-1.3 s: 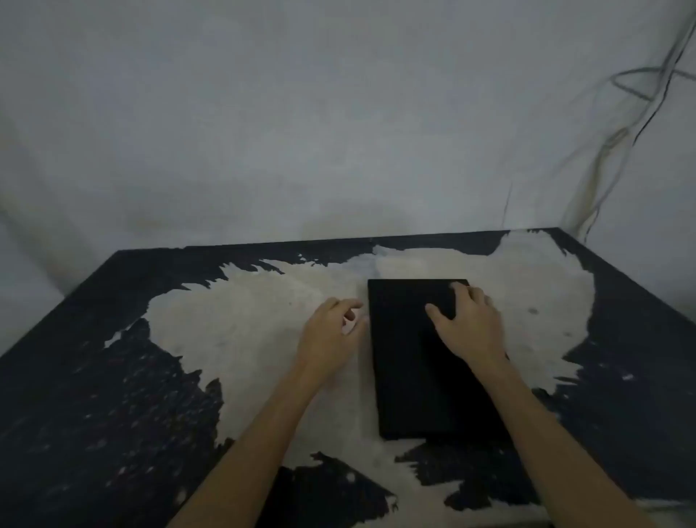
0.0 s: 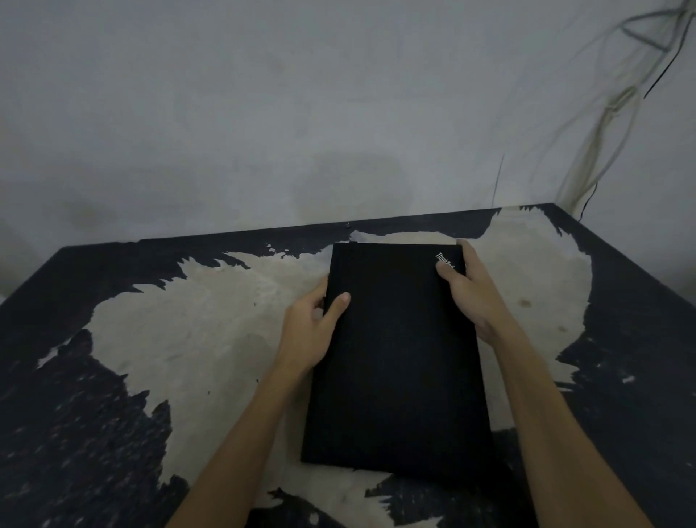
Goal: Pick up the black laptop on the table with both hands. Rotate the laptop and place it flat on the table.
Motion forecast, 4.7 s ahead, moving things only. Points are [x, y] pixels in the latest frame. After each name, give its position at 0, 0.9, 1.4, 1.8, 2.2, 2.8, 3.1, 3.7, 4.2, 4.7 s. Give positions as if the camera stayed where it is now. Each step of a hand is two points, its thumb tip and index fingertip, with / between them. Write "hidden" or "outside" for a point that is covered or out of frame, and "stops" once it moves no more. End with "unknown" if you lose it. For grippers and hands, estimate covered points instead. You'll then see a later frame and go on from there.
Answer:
black laptop: [399, 351] [327, 276] [285, 277] [276, 295] [288, 302] [292, 288] [292, 288] [293, 292] [280, 287] [280, 287]
left hand: [344, 293]/[343, 270] [255, 287]/[236, 278] [213, 279]/[209, 274] [191, 288]/[195, 283] [206, 290]/[213, 286] [222, 281]/[219, 271] [227, 281]/[221, 276] [235, 290]/[220, 278] [262, 336]/[261, 294] [269, 322]/[268, 284]
right hand: [441, 260]/[450, 242] [420, 257]/[413, 254] [390, 263]/[378, 266] [353, 251]/[350, 241] [357, 272]/[356, 263] [352, 264]/[355, 258] [352, 264]/[357, 259] [352, 273]/[366, 267] [278, 336]/[297, 284] [279, 323]/[307, 273]

